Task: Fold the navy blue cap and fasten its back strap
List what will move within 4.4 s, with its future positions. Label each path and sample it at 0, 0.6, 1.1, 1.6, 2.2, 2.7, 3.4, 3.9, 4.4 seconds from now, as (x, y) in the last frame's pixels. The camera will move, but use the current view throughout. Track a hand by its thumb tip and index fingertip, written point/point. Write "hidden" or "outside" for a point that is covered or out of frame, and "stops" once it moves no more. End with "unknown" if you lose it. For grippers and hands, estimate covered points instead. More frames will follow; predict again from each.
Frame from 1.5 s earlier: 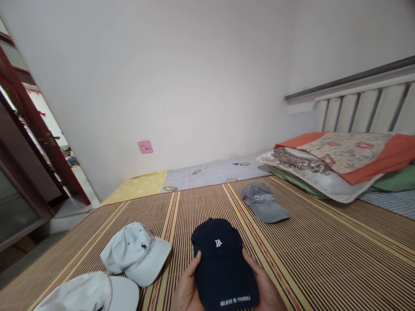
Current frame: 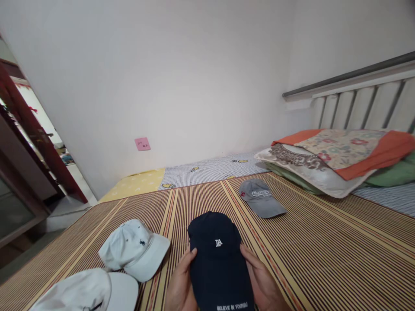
navy blue cap: (219, 258) (216, 257) (219, 259) (222, 262) (215, 263) (208, 262) stops
left hand: (199, 249)/(204, 240) (193, 245)/(195, 237) (198, 248)/(201, 238) (195, 250)/(198, 244) (193, 249)/(194, 245) (188, 245)/(190, 237) (185, 249)/(181, 231) (186, 251)/(182, 232) (181, 248)/(179, 233)
right hand: (240, 243)/(232, 238) (241, 247)/(236, 236) (243, 244)/(238, 235) (246, 243)/(238, 236) (241, 243)/(236, 238) (232, 247)/(227, 250) (235, 244)/(233, 248) (240, 241)/(237, 247) (237, 241)/(235, 244)

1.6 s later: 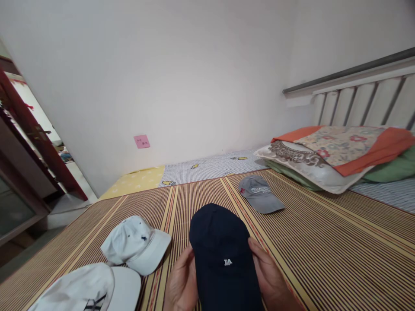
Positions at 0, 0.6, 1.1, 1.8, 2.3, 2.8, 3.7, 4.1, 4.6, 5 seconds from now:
navy blue cap: (223, 256) (216, 256) (209, 256) (209, 256) (210, 256) (210, 255) (211, 254) (211, 257) (211, 252) (215, 249)
left hand: (196, 244)/(200, 239) (194, 243)/(195, 239) (190, 239)/(192, 231) (187, 243)/(182, 226) (187, 246)/(183, 228) (182, 243)/(181, 228) (197, 247)/(195, 234) (189, 241)/(189, 232) stops
right hand: (246, 237)/(238, 231) (242, 237)/(236, 233) (232, 241)/(228, 244) (235, 238)/(233, 242) (240, 235)/(238, 241) (238, 236)/(235, 239) (239, 235)/(236, 232) (240, 242)/(234, 241) (241, 241)/(237, 238) (245, 241)/(239, 232)

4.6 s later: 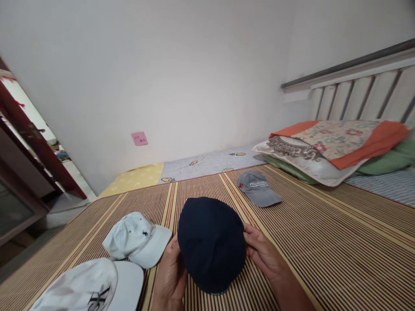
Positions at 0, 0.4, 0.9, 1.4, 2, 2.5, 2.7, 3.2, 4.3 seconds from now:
navy blue cap: (211, 244) (215, 241) (214, 250) (215, 251) (220, 257) (217, 254) (218, 255) (223, 250) (226, 255)
left hand: (187, 234)/(186, 225) (187, 234)/(188, 224) (186, 233)/(186, 228) (180, 236)/(179, 228) (189, 236)/(188, 228) (188, 231)/(187, 225) (188, 231)/(187, 226) (197, 234)/(196, 237) (213, 251)/(209, 247)
right hand: (240, 232)/(236, 230) (244, 233)/(238, 224) (243, 229)/(237, 229) (243, 231)/(244, 231) (254, 222)/(243, 223) (246, 232)/(238, 229) (248, 229)/(243, 235) (247, 223)/(247, 233) (236, 231)/(234, 233)

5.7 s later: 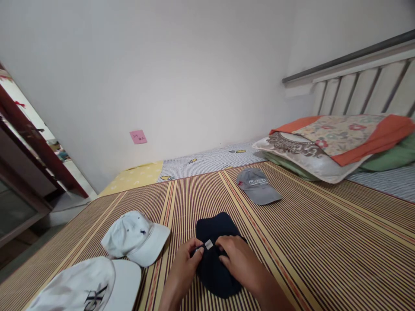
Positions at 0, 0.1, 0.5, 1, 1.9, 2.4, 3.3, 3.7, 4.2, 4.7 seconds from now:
left hand: (205, 247)/(204, 253) (206, 247)/(204, 253) (206, 246)/(205, 252) (209, 247)/(208, 254) (201, 243)/(197, 254) (206, 248)/(203, 253) (191, 236)/(193, 241) (198, 247)/(196, 246) (232, 272)/(224, 257) (212, 252)/(212, 244)
right hand: (224, 258)/(217, 252) (226, 261)/(219, 256) (234, 246)/(232, 244) (254, 219)/(252, 208) (236, 250)/(239, 253) (256, 211)/(253, 210) (237, 243)/(231, 238) (233, 248)/(237, 257) (230, 242)/(232, 248) (235, 245)/(236, 249)

